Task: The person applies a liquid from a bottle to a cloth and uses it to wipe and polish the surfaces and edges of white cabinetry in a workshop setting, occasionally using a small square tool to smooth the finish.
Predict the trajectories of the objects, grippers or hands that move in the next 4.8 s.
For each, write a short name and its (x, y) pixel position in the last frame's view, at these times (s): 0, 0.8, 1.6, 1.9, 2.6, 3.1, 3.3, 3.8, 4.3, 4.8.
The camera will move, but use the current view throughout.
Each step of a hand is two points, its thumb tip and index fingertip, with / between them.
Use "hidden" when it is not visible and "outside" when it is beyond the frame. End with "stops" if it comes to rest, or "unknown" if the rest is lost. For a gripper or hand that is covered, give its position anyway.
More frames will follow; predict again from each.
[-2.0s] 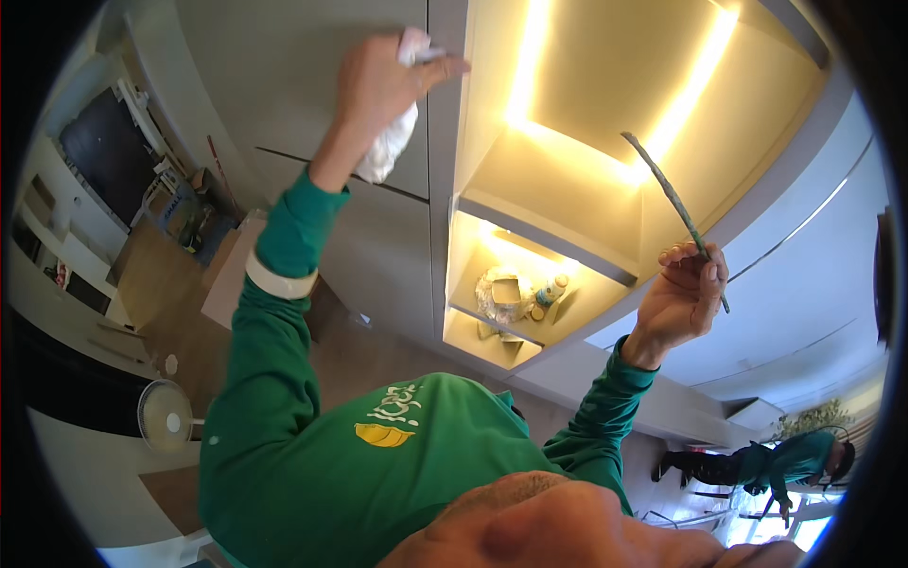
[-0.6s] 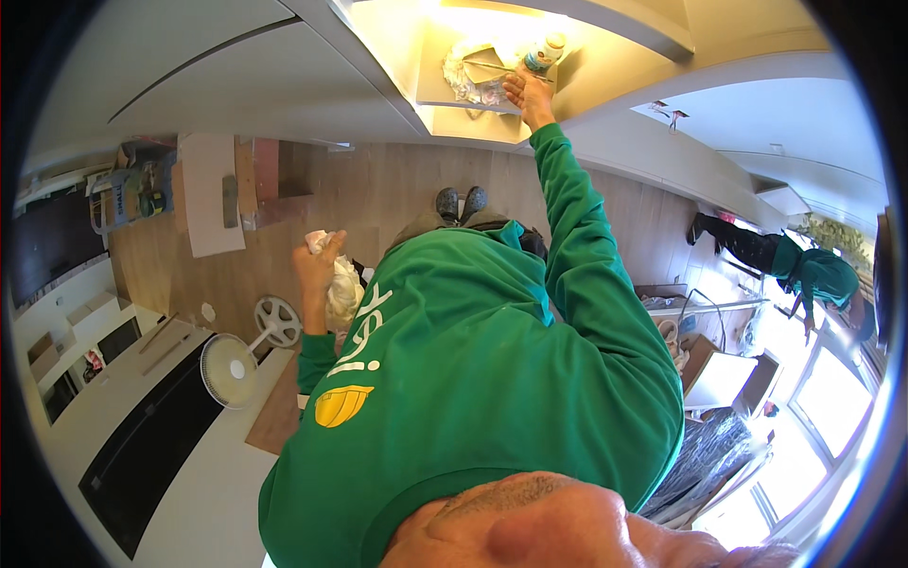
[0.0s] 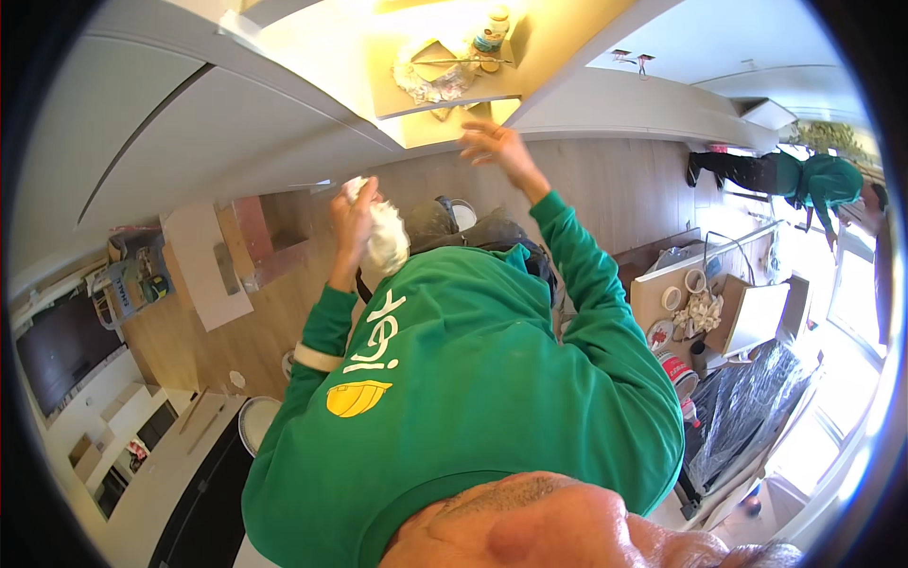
white cloth: (382, 234) (543, 279) (540, 226) (535, 194) (571, 192) (512, 168) (530, 165) (530, 135) (549, 214) (558, 265)
gray square scraper: hidden hidden (512, 211) (517, 194) (465, 146) (505, 135) (516, 114) (511, 149) (537, 138) (590, 289)
left hand: (373, 178)/(375, 188) (464, 98)/(461, 96) (503, 208)/(505, 208) (518, 200)/(500, 208) (452, 141)/(460, 146) (496, 135)/(494, 140) (502, 110)/(497, 121) (514, 145)/(505, 145) (529, 122)/(529, 128) (555, 235)/(559, 232)
right hand: (471, 132)/(467, 121) (549, 271)/(541, 264) (571, 217)/(550, 198) (542, 184)/(544, 177) (600, 180)/(586, 168) (523, 144)/(521, 140) (573, 153)/(549, 138) (531, 137)/(535, 131) (597, 214)/(568, 196) (584, 285)/(579, 277)

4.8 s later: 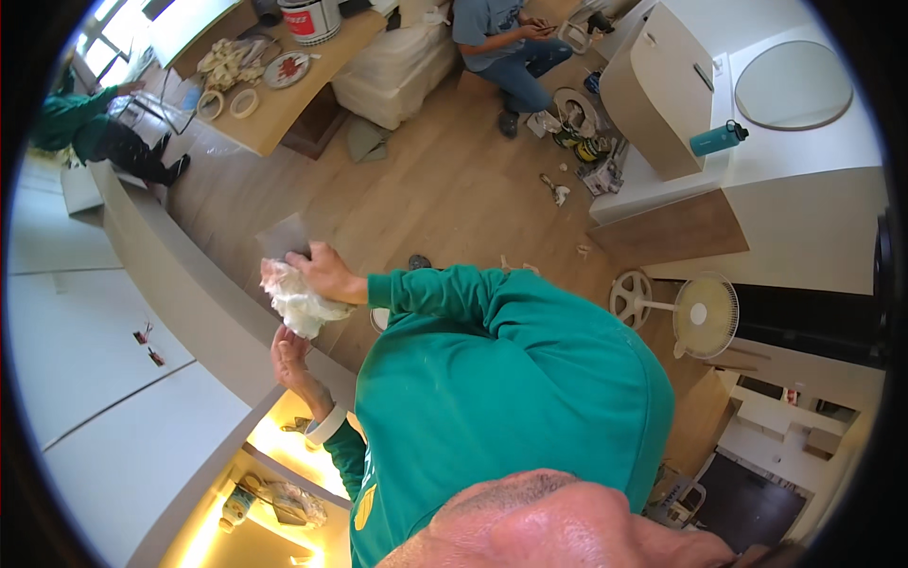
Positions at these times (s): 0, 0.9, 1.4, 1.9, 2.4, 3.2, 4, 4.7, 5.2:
white cloth: (299, 300) (292, 282) (233, 204) (204, 135) (183, 153) (199, 140) (220, 144) (220, 139) (214, 150)
gray square scraper: (285, 240) (432, 176) (404, 147) (330, 124) (232, 107) (168, 123) (194, 120) (221, 118) (178, 141)
dark blue scraper: hidden (188, 99) (188, 99) (202, 99) (171, 114) (193, 57) (213, 94) (200, 91) (201, 110)
left hand: (280, 340)/(280, 325) (300, 273)/(281, 268) (215, 185)/(222, 183) (209, 108)/(196, 111) (172, 132)/(169, 131) (169, 128)/(180, 131) (188, 121)/(196, 125) (207, 110)/(208, 123) (186, 144)/(196, 149)
right hand: (285, 258)/(291, 260) (429, 180)/(424, 185) (401, 147)/(401, 151) (330, 118)/(333, 125) (235, 96)/(236, 104) (203, 64)/(201, 49) (209, 93)/(207, 98) (194, 93)/(191, 95) (195, 97)/(196, 102)

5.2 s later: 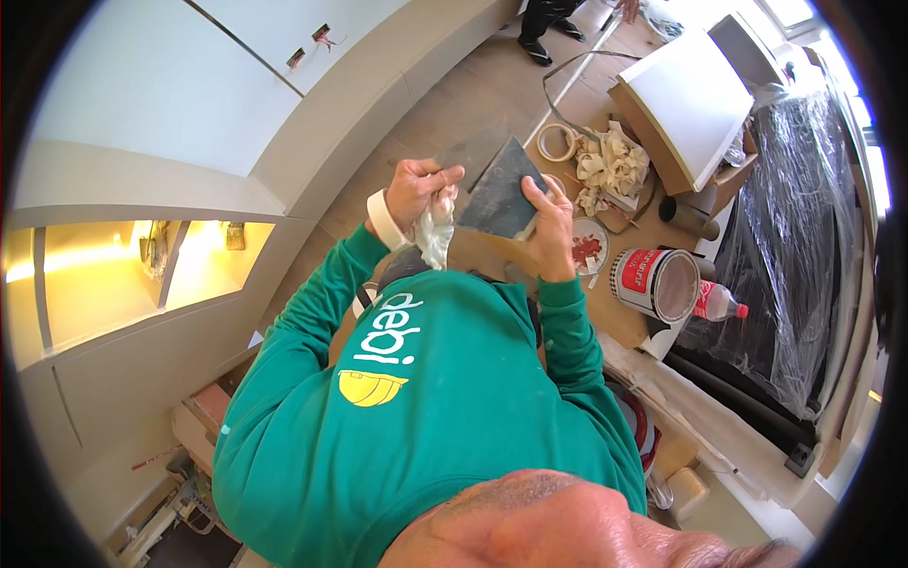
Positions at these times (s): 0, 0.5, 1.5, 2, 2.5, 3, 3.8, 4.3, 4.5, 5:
white cloth: (436, 227) (416, 223) (362, 262) (348, 334) (328, 349) (250, 373) (172, 351) (125, 333) (107, 325) (185, 350)
gray square scraper: (467, 156) (469, 186) (402, 228) (357, 288) (338, 295) (266, 319) (323, 330) (292, 290) (273, 263) (247, 338)
dark blue scraper: (504, 195) (523, 197) (521, 231) (544, 183) (543, 190) stops
small bottle with blue label: hidden hidden hidden hidden hidden (122, 246) (140, 206) (92, 263) (98, 317) (177, 317)
left hand: (458, 173)/(447, 192) (480, 164)/(462, 182) (384, 219)/(390, 215) (334, 273)/(339, 293) (318, 296)/(318, 305) (232, 330)/(244, 332) (138, 174)/(138, 181) (84, 240)/(85, 241) (100, 283)/(100, 280) (171, 302)/(183, 291)
right hand: (531, 178)/(531, 171) (539, 178)/(537, 172) (540, 218)/(536, 217) (552, 195)/(563, 195) (588, 106)/(598, 69) (265, 303)/(261, 298) (301, 294)/(299, 292) outside (231, 209)/(231, 176) (215, 318)/(213, 279)

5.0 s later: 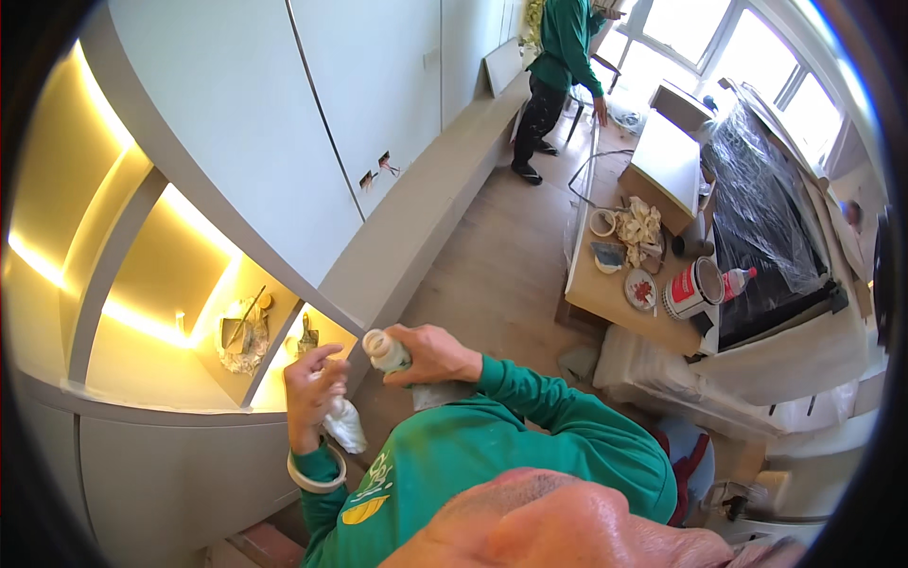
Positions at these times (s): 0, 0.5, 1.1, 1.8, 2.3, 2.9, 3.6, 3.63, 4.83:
white cloth: (342, 425) (384, 436) (347, 364) (359, 361) (358, 362) (333, 418) (323, 497) (321, 495) (282, 378)
gray square scraper: (437, 395) (479, 348) (436, 320) (427, 302) (423, 304) (372, 345) (245, 262) (245, 261) (310, 350)
small bottle with blue label: (389, 352) (442, 304) (367, 311) (362, 297) (364, 295) (310, 335) (234, 274) (234, 273) (227, 270)
left hand: (335, 359)/(339, 356) (365, 441)/(377, 425) (302, 327)/(327, 320) (318, 322)/(347, 317) (319, 323)/(347, 320) (317, 399)/(313, 379) (303, 487)/(297, 476) (296, 488)/(295, 474) (241, 368)/(258, 359)
right hand: (391, 381)/(385, 340) (435, 325)/(438, 286) (393, 317)/(363, 284) (392, 295)/(353, 277) (388, 291)/(351, 282) (317, 347)/(308, 313) (219, 254)/(230, 241) (218, 254)/(230, 240) (303, 342)/(308, 343)

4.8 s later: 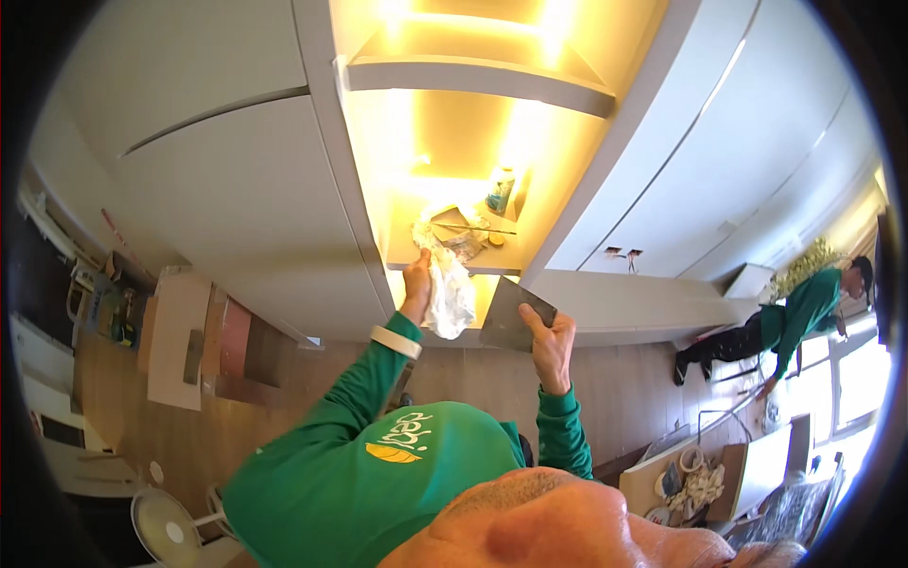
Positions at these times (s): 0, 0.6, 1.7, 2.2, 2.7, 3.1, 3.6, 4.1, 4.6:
white cloth: (448, 293) (425, 304) (489, 345) (489, 331) (476, 360) (492, 339) (510, 362) (478, 359) (497, 365)
gray square scraper: (515, 315) (471, 314) (516, 330) (566, 327) (602, 332) (544, 346) (536, 356) (596, 359) (517, 365)
left hand: (434, 249)/(451, 260) (414, 265)/(429, 278) (511, 309)/(514, 308) (485, 277)/(506, 295) (495, 324)/(496, 329) (495, 287)/(511, 300) (533, 331)/(537, 328) (501, 321)/(500, 336) (517, 334)/(521, 332)
right hand: (520, 306)/(518, 310) (487, 308)/(488, 307) (520, 316)/(522, 311) (584, 317)/(577, 313) (616, 328)/(605, 329) (567, 341)/(560, 335) (546, 342)/(545, 338) (608, 353)/(600, 351) (530, 348)/(524, 347)

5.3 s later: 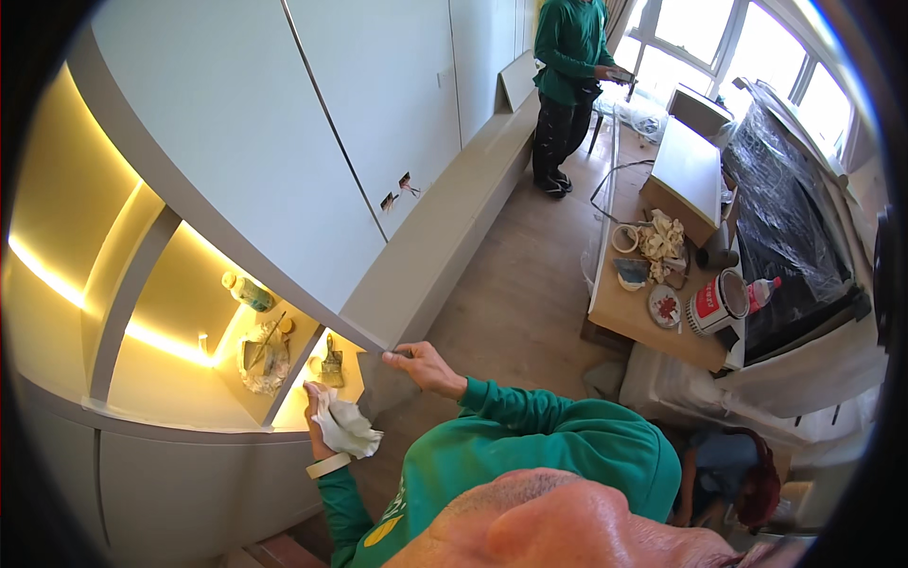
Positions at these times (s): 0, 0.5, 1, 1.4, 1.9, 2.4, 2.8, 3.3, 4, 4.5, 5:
white cloth: (345, 425) (377, 423) (382, 418) (382, 430) (377, 428) (378, 435) (374, 442) (355, 437) (362, 433) (352, 432) (375, 425)
gray square scraper: (383, 379) (374, 376) (377, 370) (389, 356) (365, 371) (366, 388) (363, 393) (365, 390) (369, 395) (381, 389) (390, 408)
left hand: (305, 389)/(328, 393) (374, 394)/(374, 386) (381, 392)/(380, 383) (380, 413)/(378, 404) (352, 400)/(363, 396) (380, 410)/(378, 409) (375, 415)/(373, 416) (319, 420)/(335, 408) (336, 404)/(340, 401) (311, 414)/(334, 399) (380, 421)/(377, 412)
right hand: (381, 357)/(385, 364) (388, 399)/(372, 349) (401, 402)/(368, 355) (402, 377)/(389, 328) (365, 399)/(363, 343) (374, 414)/(360, 360) (373, 414)/(357, 362) (382, 406)/(351, 402) (385, 409)/(356, 411) (384, 396)/(377, 395) (391, 415)/(386, 406)

